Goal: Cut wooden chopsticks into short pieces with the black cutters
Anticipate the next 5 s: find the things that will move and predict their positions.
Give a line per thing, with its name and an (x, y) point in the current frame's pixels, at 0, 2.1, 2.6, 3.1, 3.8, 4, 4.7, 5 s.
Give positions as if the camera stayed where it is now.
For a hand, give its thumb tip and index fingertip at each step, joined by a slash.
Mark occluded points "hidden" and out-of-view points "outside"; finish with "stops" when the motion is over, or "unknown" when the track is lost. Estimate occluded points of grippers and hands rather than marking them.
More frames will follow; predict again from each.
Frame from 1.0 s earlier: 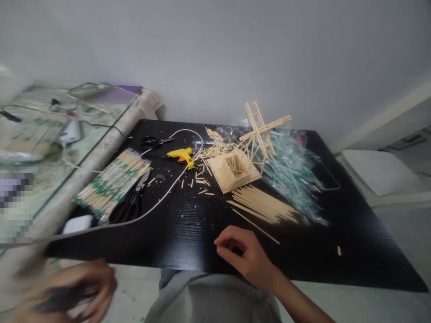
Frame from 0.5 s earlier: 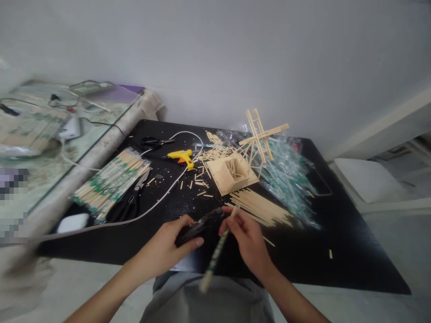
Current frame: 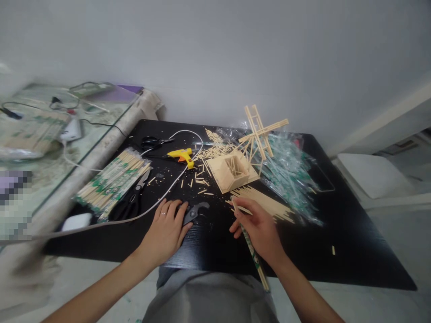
large black-handled scissors: (131, 197) hidden hidden hidden (180, 235) (180, 237) (134, 203) (123, 194)
green-printed chopstick wrapper: (252, 249) (256, 245) (254, 243) (249, 250) (251, 254) (251, 254) (242, 231) (238, 216)
right hand: (235, 210)/(233, 201) (236, 212)/(228, 197) (236, 210)/(229, 196) (227, 219)/(218, 201) (226, 222)/(217, 203) (226, 222)/(216, 203) (232, 212)/(231, 204) (236, 207)/(237, 204)

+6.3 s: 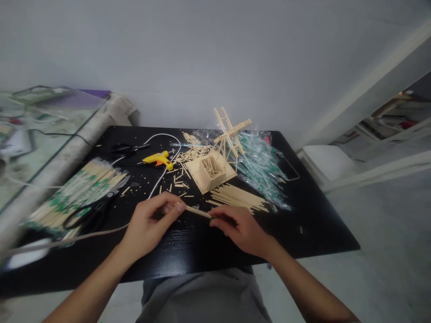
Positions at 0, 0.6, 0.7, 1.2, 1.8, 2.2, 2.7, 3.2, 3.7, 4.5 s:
black cutters: (165, 222) (165, 222) (165, 222) (165, 222) (165, 222) (165, 222) (165, 220) (166, 197) (184, 120) (197, 149)
green-printed chopstick wrapper: (226, 221) (262, 161) hidden hidden hidden hidden hidden hidden hidden hidden
wooden chopstick: (197, 212) (193, 210) (193, 211) (193, 222) (195, 233) (206, 230) (207, 204) (212, 182) (216, 130) hidden
wooden chopstick: (197, 213) (192, 210) (191, 210) (192, 226) (188, 236) (196, 230) stops
left hand: (182, 205)/(180, 210) (162, 200)/(161, 206) (163, 202)/(163, 208) (166, 239)/(171, 239) (180, 267)/(174, 282) (177, 248)/(175, 232) (160, 235)/(160, 209) (166, 206)/(162, 202) (180, 145)/(178, 137) (180, 164)/(180, 157)
right hand: (213, 219)/(207, 218) (256, 161)/(256, 152) (252, 166)/(250, 161) (212, 231)/(205, 220) (197, 225)/(195, 223) (204, 221)/(203, 210) (209, 209)/(204, 210) (215, 188)/(209, 180) (217, 133)/(208, 132) (216, 145)/(212, 155)

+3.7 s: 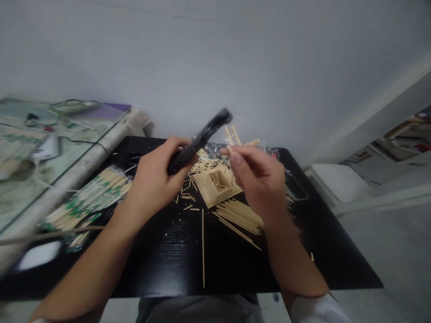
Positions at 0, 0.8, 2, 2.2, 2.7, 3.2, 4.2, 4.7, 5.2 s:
black cutters: (201, 140) (209, 165) stops
wooden chopstick: (230, 151) hidden hidden (223, 159) (222, 158) hidden hidden hidden hidden
left hand: (194, 160)/(192, 153) (191, 177)/(191, 171) (194, 178)/(194, 173) (194, 178)/(194, 172) (190, 179)/(189, 177) (190, 179)/(192, 176) (187, 177)/(188, 175) (189, 178)/(192, 173) (187, 179)/(188, 178)
right hand: (230, 154)/(221, 152) (228, 163)/(224, 173) (227, 163)/(224, 175) (227, 163)/(224, 175) (228, 163)/(225, 175) (227, 164)/(229, 183) (221, 167)/(223, 169) (223, 164)/(222, 179) (222, 162)/(223, 180)

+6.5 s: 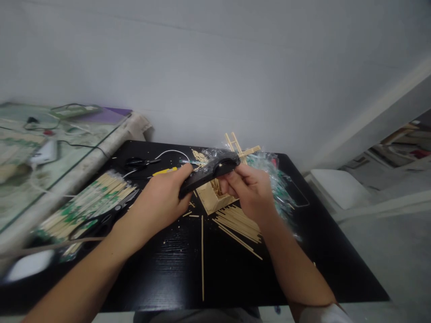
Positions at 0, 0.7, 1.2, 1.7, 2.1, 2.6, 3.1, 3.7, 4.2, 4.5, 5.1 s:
black cutters: (209, 172) (200, 170) (186, 169) (184, 182) (186, 182) (187, 170) (201, 164) (204, 166) stops
wooden chopstick: hidden (225, 173) (223, 175) hidden hidden hidden (228, 174) hidden hidden hidden (248, 216)
left hand: (189, 185)/(187, 188) (193, 183)/(189, 186) (177, 180)/(169, 180) (173, 191)/(165, 192) (177, 189)/(167, 191) (181, 179)/(169, 183) (185, 178)/(182, 168) (185, 181)/(183, 174) (184, 180)/(182, 177) (185, 180)/(183, 174) (185, 181)/(182, 178)
right hand: (223, 168)/(223, 187) (223, 166)/(216, 175) (221, 167)/(212, 159) (223, 166)/(214, 161) (222, 166)/(214, 159) (220, 167)/(213, 166) (220, 166)/(220, 176) (222, 167)/(222, 183) stops

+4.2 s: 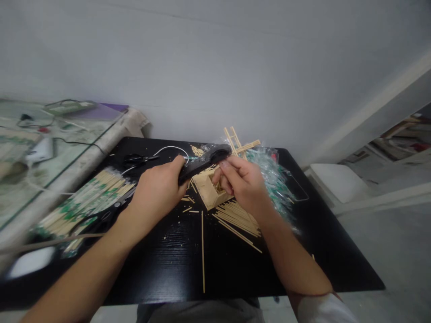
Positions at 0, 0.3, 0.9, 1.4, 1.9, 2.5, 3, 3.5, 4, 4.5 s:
black cutters: (203, 162) (204, 162) (203, 163) (195, 155) (200, 155) (194, 152) (197, 150) (204, 155) (218, 164) (217, 190)
wooden chopstick: hidden hidden (248, 211) (233, 193) (205, 207) (223, 179) (219, 204) (204, 211) (208, 217) (199, 222)
trimmed wooden chopstick: (240, 237) (240, 237) (240, 237) (240, 237) (240, 237) (240, 237) (240, 237) (225, 232) (206, 227) (199, 227)
left hand: (183, 176)/(181, 173) (183, 176)/(181, 170) (184, 177)/(180, 174) (190, 169)/(181, 177) (206, 175)/(194, 186) (195, 175)/(189, 180) (201, 177)/(196, 170) (200, 178)/(196, 172) (211, 190)/(205, 185) (196, 198)/(204, 192)
right hand: (221, 162)/(219, 177) (221, 162)/(220, 179) (220, 163)/(219, 180) (217, 162)/(208, 160) (211, 169)/(214, 161) (257, 171)/(267, 177) (232, 230)/(233, 232) (234, 232)/(224, 232) (208, 211)/(206, 210) (195, 221)/(193, 216)

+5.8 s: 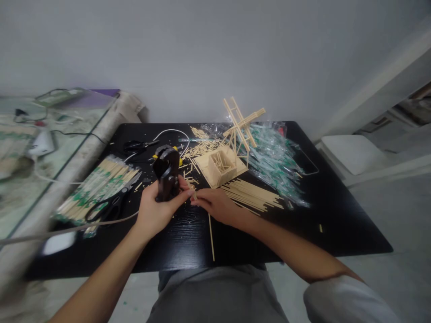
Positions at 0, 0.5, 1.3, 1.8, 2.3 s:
black cutters: (167, 174) (170, 176) (175, 193) (179, 194) (181, 195)
left hand: (191, 189)/(185, 187) (192, 191)/(186, 189) (156, 204)/(160, 184) (158, 205)/(165, 190) (146, 206)/(161, 195)
right hand: (190, 203)/(191, 206) (190, 197)/(188, 199) (189, 196)/(190, 197) (190, 196)/(192, 199) (192, 196)/(196, 201)

